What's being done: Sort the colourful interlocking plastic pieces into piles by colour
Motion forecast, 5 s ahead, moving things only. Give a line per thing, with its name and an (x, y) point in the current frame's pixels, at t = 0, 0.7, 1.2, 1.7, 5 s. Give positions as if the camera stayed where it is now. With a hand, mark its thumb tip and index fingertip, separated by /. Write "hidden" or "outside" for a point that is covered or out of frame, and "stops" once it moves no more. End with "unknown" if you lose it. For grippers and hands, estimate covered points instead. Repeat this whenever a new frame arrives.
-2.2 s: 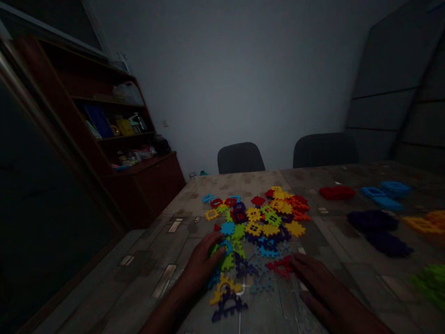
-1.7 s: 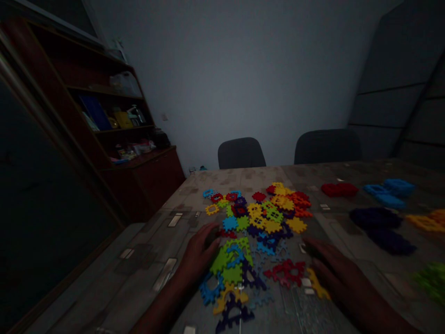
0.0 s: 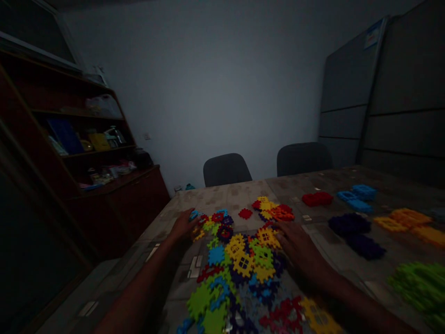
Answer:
heap of mixed-colour interlocking pieces: (243, 258) (243, 257) (248, 266) (241, 274) (251, 271)
dark purple triangle piece: (241, 323) hidden hidden hidden outside
left hand: (205, 211)/(202, 206) (219, 217)/(218, 214) (221, 231)/(221, 224) (213, 258)/(217, 247) outside/(243, 328)

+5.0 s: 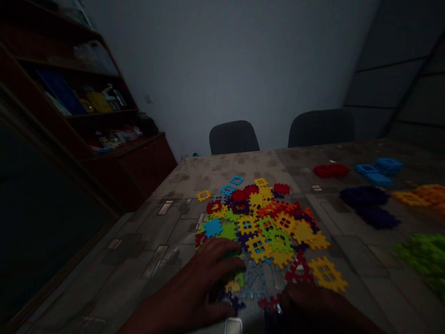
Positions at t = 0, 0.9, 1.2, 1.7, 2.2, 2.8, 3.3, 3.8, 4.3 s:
dark purple triangle piece: (274, 318) (271, 316) (271, 316) (271, 316) (269, 318) (265, 311) (279, 311) stops
dark purple triangle piece: (233, 302) (230, 281) (231, 271) (231, 271) (227, 280) (233, 282) (243, 280) (260, 301) (252, 313)
left hand: (236, 310)/(245, 269) (235, 292)/(246, 259) (227, 273)/(241, 253) (231, 276)/(241, 255) (222, 261)/(231, 246) (217, 291)/(232, 280) (233, 289)/(240, 278) (251, 303)/(254, 314) outside/(261, 297)
right hand: (276, 312)/(280, 307) (279, 282)/(264, 267) (276, 265)/(264, 256) (277, 265)/(263, 255) (285, 310)/(269, 311) (278, 302)/(272, 304) (297, 301)/(288, 307) (297, 294)/(296, 295) (294, 282)/(298, 293)

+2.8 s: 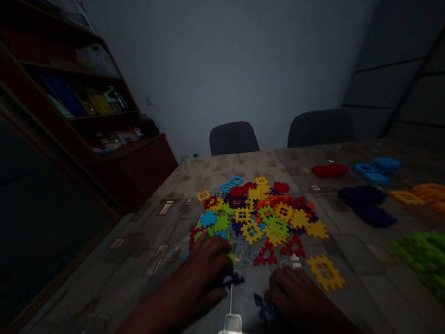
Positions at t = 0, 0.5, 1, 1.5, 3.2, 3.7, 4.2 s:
dark purple triangle piece: (264, 308) (278, 308) (279, 309) (279, 309) (283, 300) hidden hidden
dark purple triangle piece: (232, 280) (242, 278) (258, 297) (251, 309) (277, 298) hidden hidden
left hand: (217, 289)/(231, 278) (233, 286)/(239, 276) (250, 299)/(252, 310) (243, 332)/(259, 293) (277, 329)/(281, 283) outside/(275, 293) (269, 328)/(275, 281)
right hand: (276, 299)/(271, 301) (295, 298)/(287, 304) (295, 291)/(294, 293) (292, 280)/(296, 290) unknown

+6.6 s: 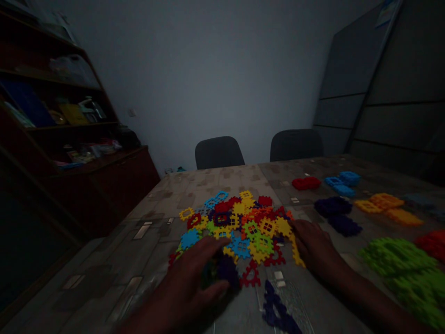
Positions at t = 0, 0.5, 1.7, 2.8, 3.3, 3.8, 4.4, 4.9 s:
dark purple solid square piece: (227, 272) (244, 319) (245, 320) (245, 320) (246, 329) (244, 329) hidden hidden
dark purple square frame piece: hidden hidden (281, 235) (279, 271) (288, 282) (306, 310) (309, 304) (314, 305)
yellow square window piece: (298, 254) (303, 247) stops
left hand: (218, 279)/(226, 242) (237, 329)/(246, 307) (233, 313)/(252, 299) (229, 297)/(240, 288) (240, 328)/(248, 311) outside/(254, 306) outside/(287, 292) outside/(304, 316)
right hand: (298, 237)/(286, 225) (297, 231)/(292, 225) (284, 229)/(277, 225) (285, 259)/(278, 256) (295, 271)/(293, 273) (314, 301)/(300, 291) (331, 325)/(291, 287) (313, 279)/(300, 270)

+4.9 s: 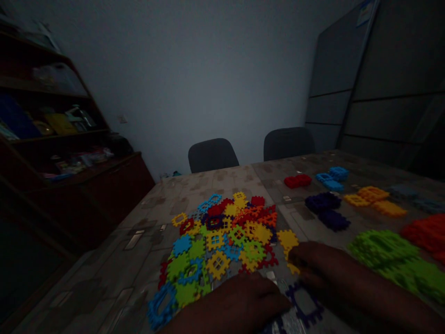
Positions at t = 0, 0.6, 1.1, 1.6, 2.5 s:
small dark purple piece: hidden hidden (266, 234) (267, 237) (267, 256)
left hand: outside/(295, 315) (245, 256)/(248, 249) (235, 266)/(243, 268) (226, 264)/(237, 263) (227, 265)/(237, 262)
right hand: (305, 276)/(293, 268) (283, 244)/(277, 248) (261, 239)/(267, 238) (273, 245)/(264, 242) (281, 263)/(259, 253)

